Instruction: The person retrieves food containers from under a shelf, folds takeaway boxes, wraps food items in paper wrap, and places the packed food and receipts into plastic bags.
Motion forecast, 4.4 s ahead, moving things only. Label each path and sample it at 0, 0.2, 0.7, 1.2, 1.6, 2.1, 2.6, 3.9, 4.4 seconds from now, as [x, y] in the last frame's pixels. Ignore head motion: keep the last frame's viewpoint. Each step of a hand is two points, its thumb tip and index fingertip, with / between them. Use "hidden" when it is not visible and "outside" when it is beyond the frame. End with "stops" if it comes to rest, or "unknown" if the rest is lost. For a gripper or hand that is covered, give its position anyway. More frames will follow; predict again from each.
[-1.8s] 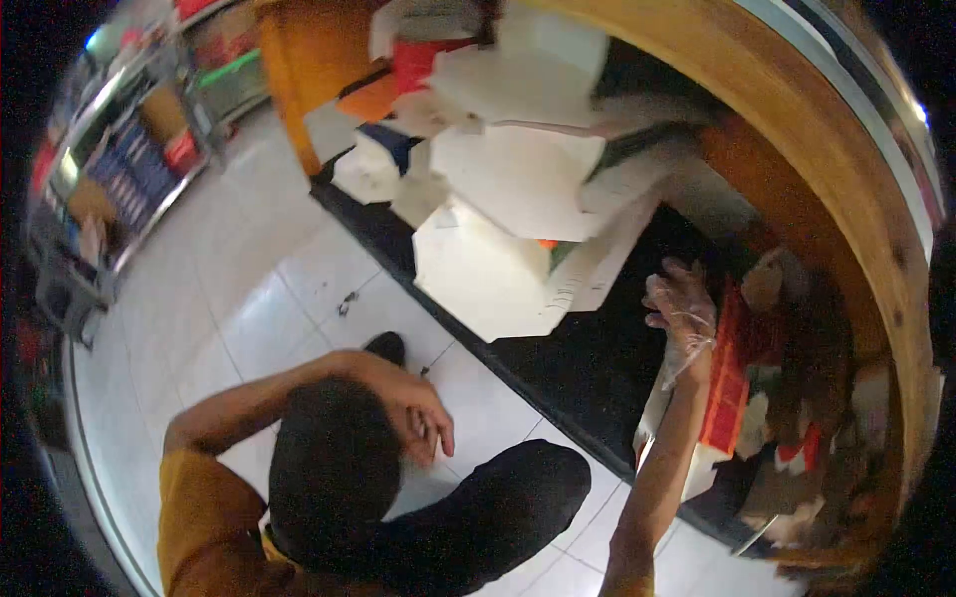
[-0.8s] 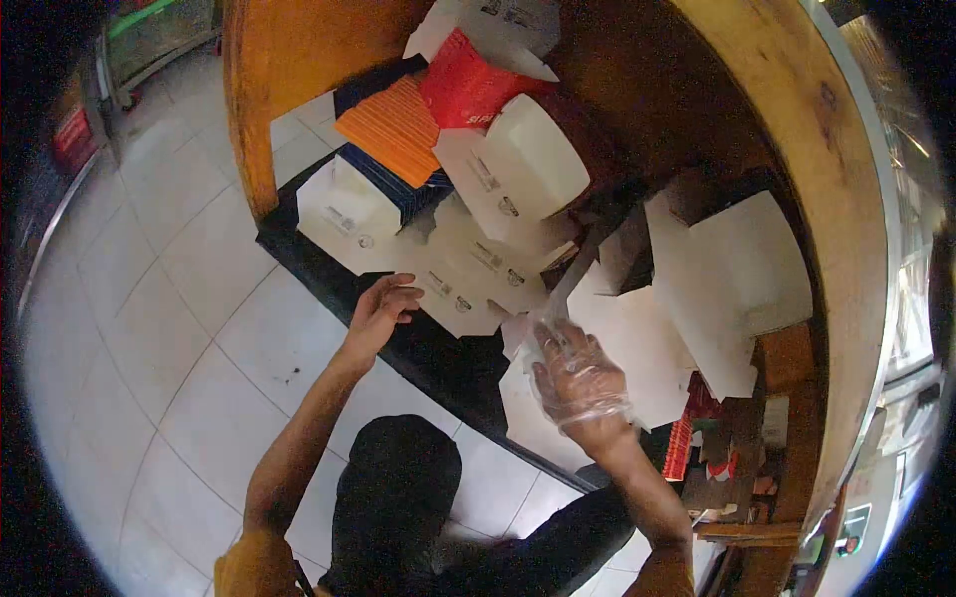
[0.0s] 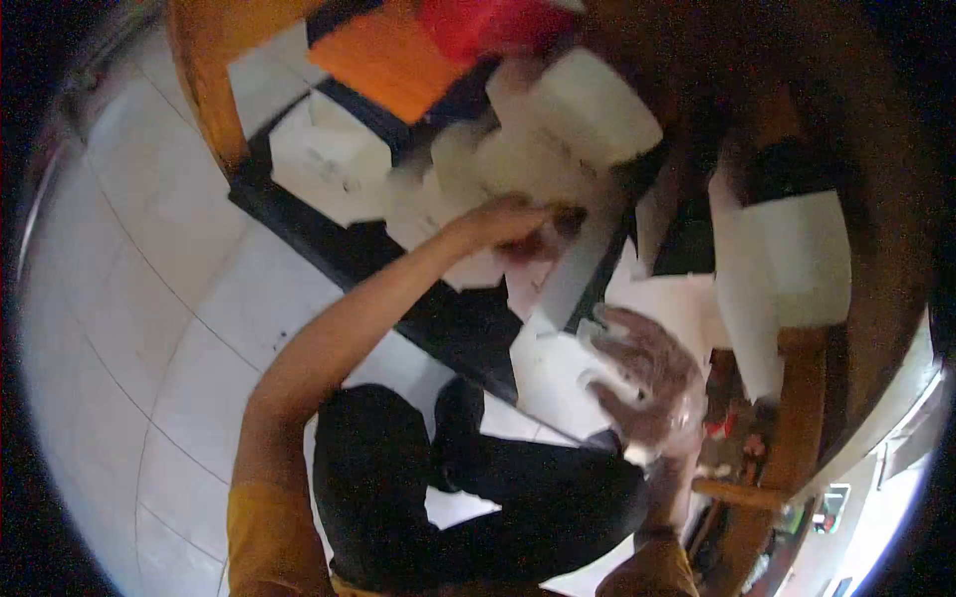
stack of red takeaway boxes: [500, 24] [500, 24] outside hidden hidden hidden hidden hidden hidden
stack of orange and navy takeaway boxes: [388, 60] [388, 60] [388, 60] [388, 60] [416, 40] [421, 38] [428, 74] hidden hidden
left hand: [558, 211]/[532, 236] [454, 177]/[452, 192] [268, 144]/[291, 152] [332, 113]/[336, 119] [394, 78]/[396, 75] [419, 104]/[430, 107] [424, 150]/[435, 154] unknown
right hand: [596, 375]/[594, 327] [425, 267]/[425, 201] outside [586, 46]/outside outside [308, 69]/[318, 25] [342, 37]/[345, 2] unknown

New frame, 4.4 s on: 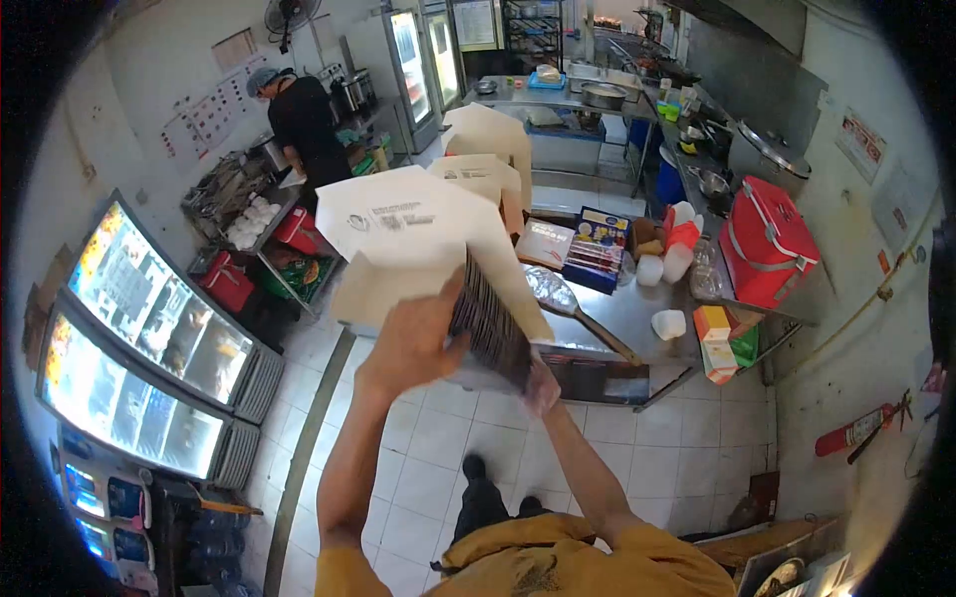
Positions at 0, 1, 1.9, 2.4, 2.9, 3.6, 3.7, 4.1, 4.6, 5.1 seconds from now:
stack of orange and navy takeaway boxes: [456, 291] [458, 199] hidden hidden hidden hidden hidden hidden hidden hidden
open takeaway box with white interior: [396, 261] [440, 153] [485, 147] outside outside hidden hidden hidden hidden hidden
left hand: [458, 337]/[460, 268] [398, 203]/[397, 198] [457, 180]/[457, 164] [712, 506]/[726, 484] outside unknown
right hand: [535, 354]/[520, 345] [401, 174]/[415, 177] [422, 145]/[423, 146] outside unknown

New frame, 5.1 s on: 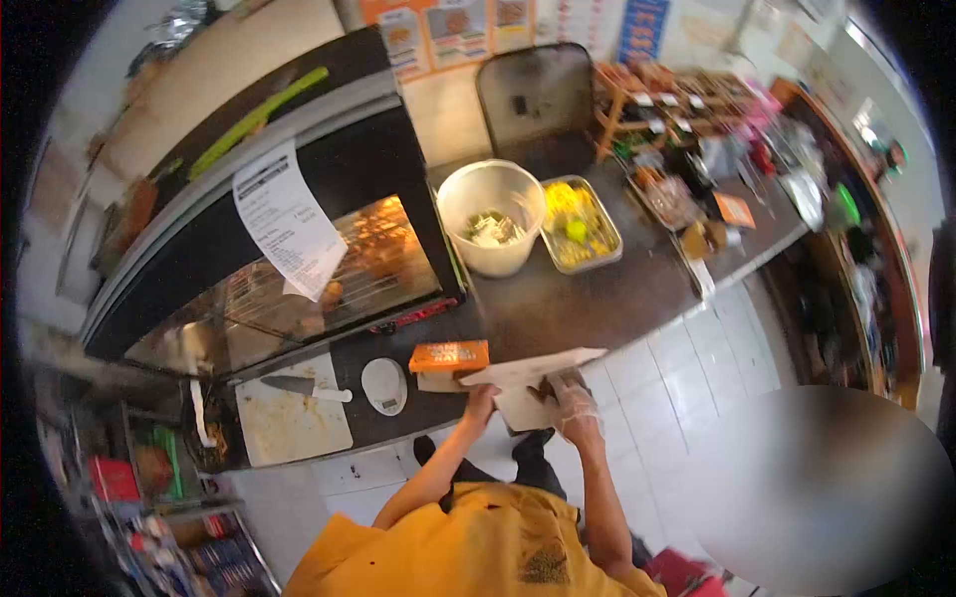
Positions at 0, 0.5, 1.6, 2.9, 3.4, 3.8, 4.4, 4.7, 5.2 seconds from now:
open takeaway box with white interior: [527, 393] [555, 345] [542, 321] [567, 317] stops
browned piece of chicken: [541, 391] [559, 341] [546, 325] [559, 320] stops
closed orange Mang Katsu box: [733, 209] [733, 209] [733, 209] [733, 209] [733, 209] [730, 207] [782, 207] [780, 213] [746, 187]
left hand: [497, 390]/[498, 388] [460, 400]/[443, 399] [444, 384]/[438, 383] [723, 309]/[721, 307] [738, 255]/[719, 250] [726, 237]/[717, 238] [727, 241]/[711, 241] [729, 245]/[712, 245] [733, 237]/[716, 234]
right hand: [552, 400]/[552, 378] [576, 348]/[565, 330] [559, 330]/[552, 319] [778, 379]/[778, 376] [791, 282]/[795, 266] [736, 208]/[725, 186] [782, 206]/[779, 178] [782, 212]/[776, 184] [762, 181]/[751, 164]

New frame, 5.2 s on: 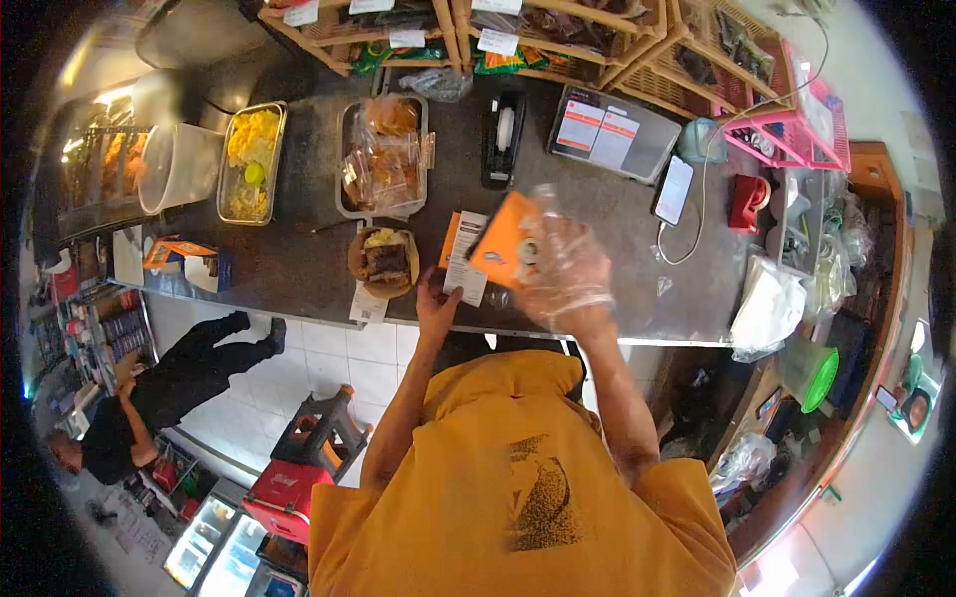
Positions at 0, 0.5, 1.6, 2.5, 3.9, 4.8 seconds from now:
closed orange Mang Katsu box: [515, 243] [479, 255] [490, 257] stops
white paper receipt: [468, 260] [462, 287] [465, 278] stops
clear plastic bag: hidden hidden hidden [776, 316] [739, 313] [596, 335]
left hand: [459, 289]/[432, 265] [457, 301]/[427, 270] [247, 263]/[241, 262] [564, 375]/[555, 367] [755, 338]/[749, 327] [512, 331]/[505, 317]
right hand: [527, 273]/[537, 217] [489, 275]/[504, 211] [337, 360]/[339, 338] [792, 321]/[797, 320] [775, 336]/[778, 321] [679, 322]/[677, 304]

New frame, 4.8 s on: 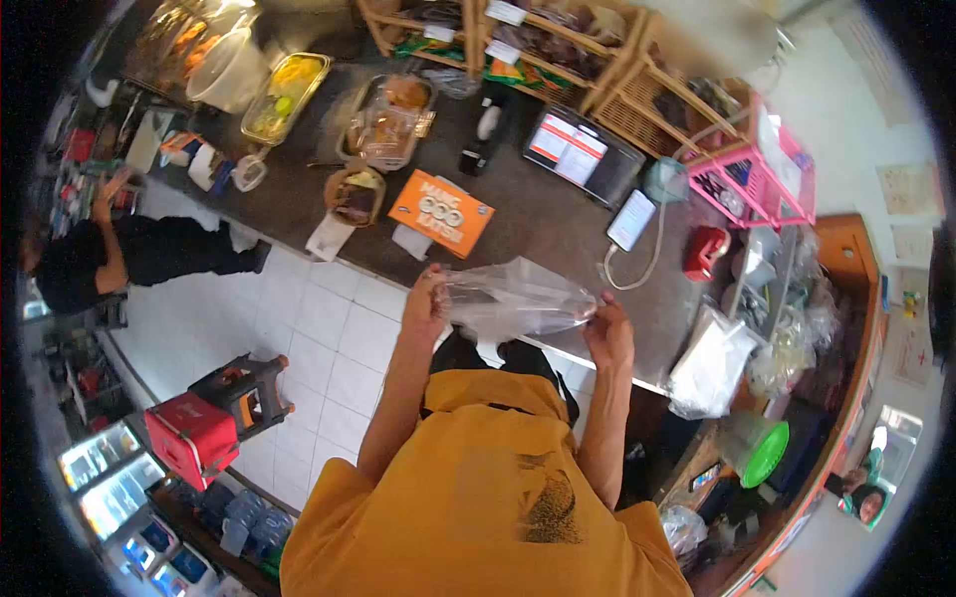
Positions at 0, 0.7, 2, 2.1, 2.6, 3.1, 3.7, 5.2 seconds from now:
closed orange Mang Katsu box: [441, 213] [441, 213] [441, 213] [441, 213] [462, 210] [672, 375] [551, 301] [575, 285]
white paper receipt: [411, 242] [411, 242] [411, 242] [411, 242] [411, 242] [411, 242] [411, 242] [426, 212]
clear plastic bag: [515, 298] [527, 296] [507, 314] [466, 326] [412, 372] [605, 315] [561, 289] [554, 287]
left hand: [438, 275]/[436, 262] [482, 270]/[492, 278] [457, 316]/[460, 296] [387, 336]/[384, 312] [374, 414]/[366, 398] [581, 297]/[581, 285] [501, 303]/[501, 299] [422, 229]/[388, 218]
right hand: [602, 304]/[604, 290] [562, 291]/[564, 292] [557, 306]/[558, 285] [544, 312]/[540, 297] [450, 222]/[478, 166] [664, 404]/[707, 350] [537, 325]/[528, 280] [441, 250]/[455, 184]

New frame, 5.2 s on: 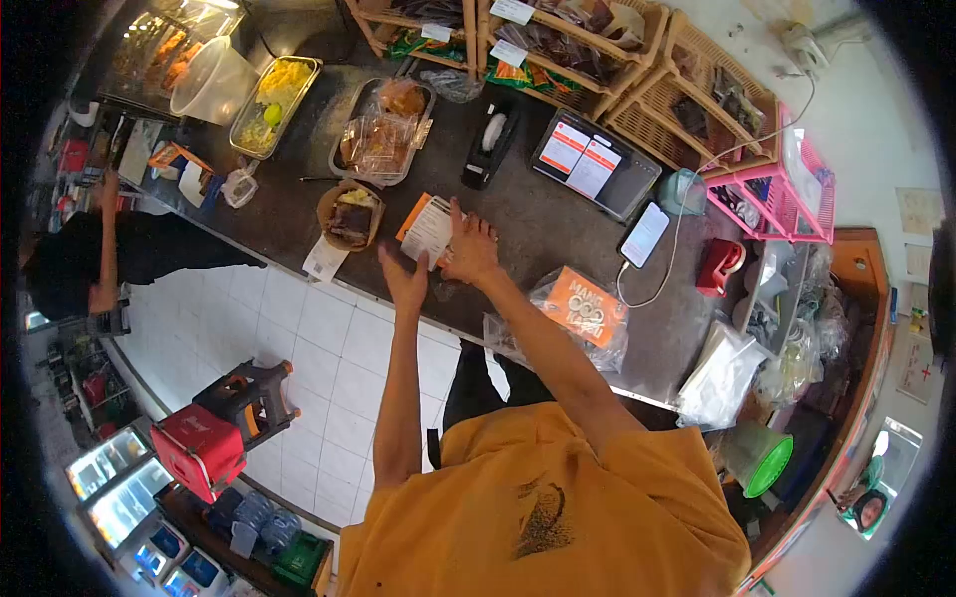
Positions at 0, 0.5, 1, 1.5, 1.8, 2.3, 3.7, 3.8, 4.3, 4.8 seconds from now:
closed orange Mang Katsu box: [433, 231] [532, 219] [506, 356] [577, 304] [579, 301] [592, 313] [599, 328] [592, 318] [602, 320] [602, 320]
clear plastic bag: [565, 321] [565, 321] [591, 316] [614, 324] [624, 327] [628, 326] [640, 333] [636, 330] [678, 349] [658, 331]
left hand: [424, 252]/[387, 240] [432, 259]/[399, 244] [520, 283]/[516, 284] [597, 351]/[594, 343] [608, 385]/[615, 377] [608, 288]/[614, 276] [614, 320]/[616, 316] [614, 330]/[616, 324] [600, 330]/[593, 310] [594, 351]/[569, 331]
right hand: [444, 273]/[458, 202] [519, 240]/[554, 179] [545, 384]/[543, 329] [572, 310]/[590, 279] [580, 302]/[601, 274] [608, 365]/[600, 349] [593, 342]/[602, 311] [573, 332]/[588, 292] [752, 364]/[759, 345] [786, 267]/[787, 265]

